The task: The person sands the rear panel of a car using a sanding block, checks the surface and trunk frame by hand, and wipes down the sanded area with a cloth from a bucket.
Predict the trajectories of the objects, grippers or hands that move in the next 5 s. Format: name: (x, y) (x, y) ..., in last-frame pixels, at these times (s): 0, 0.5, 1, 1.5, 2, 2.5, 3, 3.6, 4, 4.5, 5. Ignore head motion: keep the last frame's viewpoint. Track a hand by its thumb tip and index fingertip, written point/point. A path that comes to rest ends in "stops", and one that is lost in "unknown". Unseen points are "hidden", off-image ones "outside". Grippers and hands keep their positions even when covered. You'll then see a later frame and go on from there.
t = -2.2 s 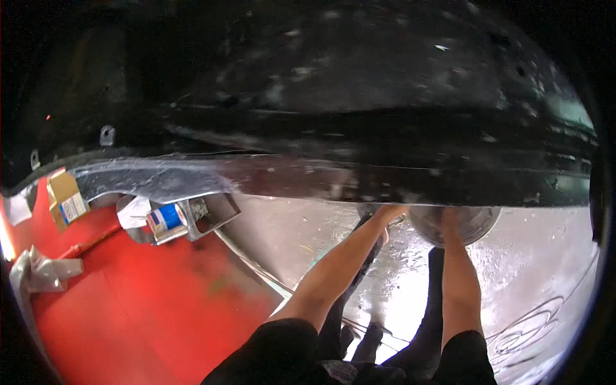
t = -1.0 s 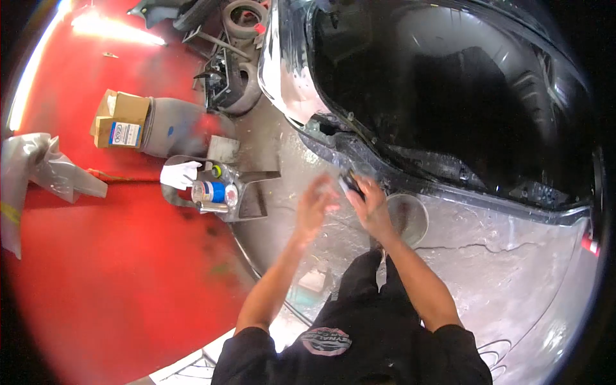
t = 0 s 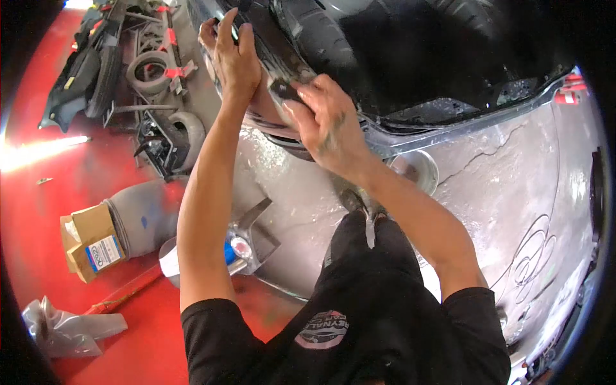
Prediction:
green sanding block wrapped in sandpaper: (287, 92) (310, 120) (374, 121) (369, 161) (423, 167) (390, 185) (340, 151) (305, 143) (316, 145) (322, 151) (317, 145)
left hand: (248, 31)/(236, 15) (244, 33)/(240, 15) (243, 32)/(229, 20) (364, 167)/(360, 159) (430, 167)/(407, 168) (398, 174)/(380, 182) (342, 135)/(331, 141) (313, 128)/(309, 129) (317, 134)/(314, 131) (321, 139)/(317, 138) (318, 134)/(315, 133)
right hand: (294, 110)/(295, 87) (311, 131)/(314, 109) (388, 111)/(375, 113) (378, 149)/(368, 146) (440, 172)/(425, 157) (422, 124)/(412, 113) (423, 119)/(409, 110) stops

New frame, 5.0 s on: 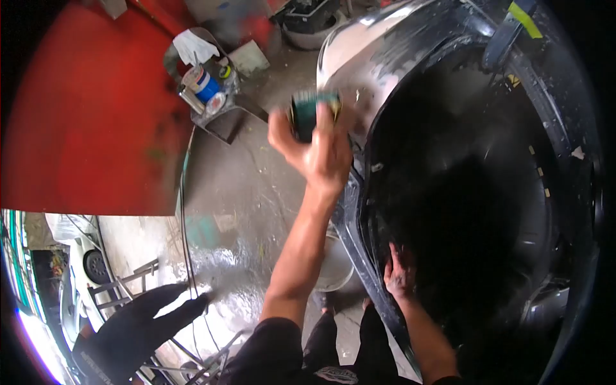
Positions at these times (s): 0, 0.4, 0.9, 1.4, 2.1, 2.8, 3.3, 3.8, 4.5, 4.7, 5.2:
green sanding block wrapped in sandpaper: (315, 116) (311, 112) (309, 117) (320, 80) (323, 92) (307, 110) (310, 116) (309, 92) (308, 126) (312, 98) (310, 102)
left hand: (330, 118)/(325, 104) (326, 115)/(327, 100) (327, 125)/(321, 113) (340, 88)/(339, 74) (332, 99)/(344, 87) (324, 111)/(324, 100) (329, 109)/(325, 98) (332, 108)/(329, 92) (324, 126)/(321, 111) (329, 113)/(329, 99) (321, 107)/(324, 90)

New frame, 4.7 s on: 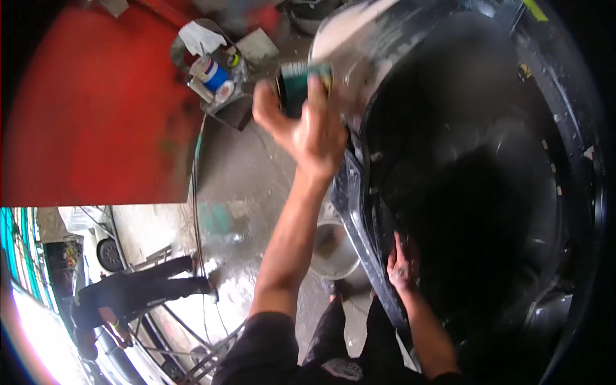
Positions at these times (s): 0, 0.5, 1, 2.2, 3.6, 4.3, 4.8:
green sanding block wrapped in sandpaper: (303, 89) (302, 93) (305, 123) (317, 123) (333, 53) (318, 85) (350, 47)
left hand: (323, 103)/(319, 89) (314, 97)/(314, 80) (324, 122)/(312, 111) (330, 122)/(320, 116) (340, 72)/(352, 61) (320, 96)/(337, 86) (341, 73)/(365, 61)

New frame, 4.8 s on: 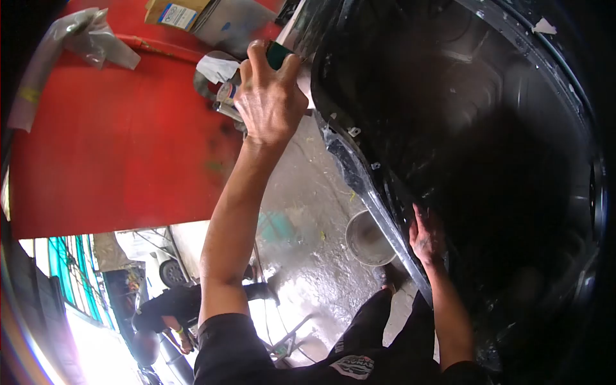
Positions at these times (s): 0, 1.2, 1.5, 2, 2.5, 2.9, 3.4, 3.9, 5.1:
green sanding block wrapped in sandpaper: (280, 58) (279, 56) (276, 56) (269, 88) (280, 31) (276, 39) (275, 42) outside (269, 55)
left hand: (283, 78)/(295, 62) (293, 70)/(296, 57) (287, 74)/(296, 64) (281, 94)/(281, 86) (293, 50)/(296, 36) (296, 49)/(296, 38) (296, 49)/(297, 38) outside (282, 63)/(290, 51)

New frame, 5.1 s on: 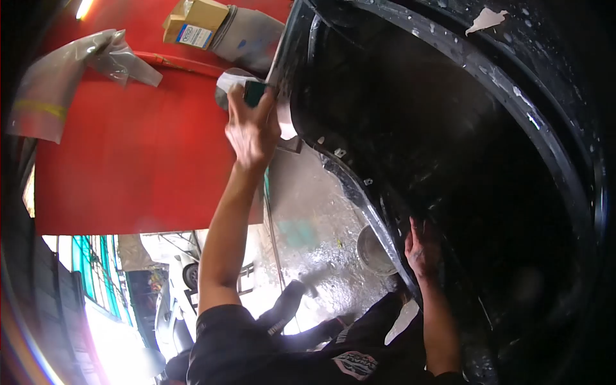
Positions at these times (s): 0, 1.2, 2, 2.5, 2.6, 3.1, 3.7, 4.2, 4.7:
green sanding block wrapped in sandpaper: (256, 94) (266, 60) (263, 94) (270, 54) (262, 82) (266, 63) (261, 81) (239, 153) (296, 316)
left hand: (268, 100)/(272, 89) (272, 73)/(286, 59) (268, 99)/(281, 81) (274, 74)/(289, 59) (270, 94)/(287, 77) (273, 75)/(288, 60) (270, 89)/(284, 70) (246, 149)/(240, 141) (303, 315)/(299, 313)
right hand: (411, 234)/(415, 215) (410, 233)/(414, 215) (412, 233)/(414, 215) (411, 234)/(414, 214) (412, 234)/(415, 214) (412, 232)/(415, 215) (412, 234)/(415, 215) (413, 228)/(417, 211) (246, 52)/(281, 16)

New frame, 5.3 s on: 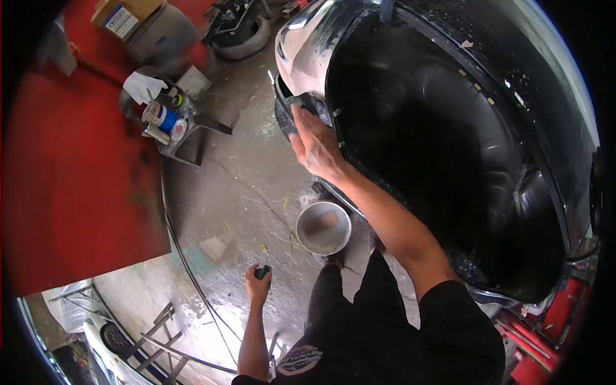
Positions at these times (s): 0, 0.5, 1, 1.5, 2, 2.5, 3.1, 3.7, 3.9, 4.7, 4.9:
green sanding block wrapped in sandpaper: (262, 272) (258, 300) (279, 276) (290, 202) (304, 184) (284, 145) (301, 70) (300, 66) (301, 65) (305, 52) (306, 50)
left hand: (270, 273)/(259, 266) (263, 300)/(254, 295) (289, 275)/(275, 268) (299, 199)/(282, 195) (299, 186)/(288, 184) (278, 148)/(272, 141) (280, 70)/(292, 50) (271, 73)/(292, 50) (271, 74)/(293, 50) (264, 76)/(292, 52) (265, 75)/(293, 51)
right hand: (296, 134)/(302, 97) (301, 92)/(324, 50) (305, 113)/(307, 70) (313, 203)/(304, 182) (315, 198)/(312, 170) (283, 166)/(297, 139) (292, 81)/(309, 67) (292, 69)/(308, 60) (292, 71)/(308, 65) (297, 62)/(309, 56) (299, 58)/(313, 49)

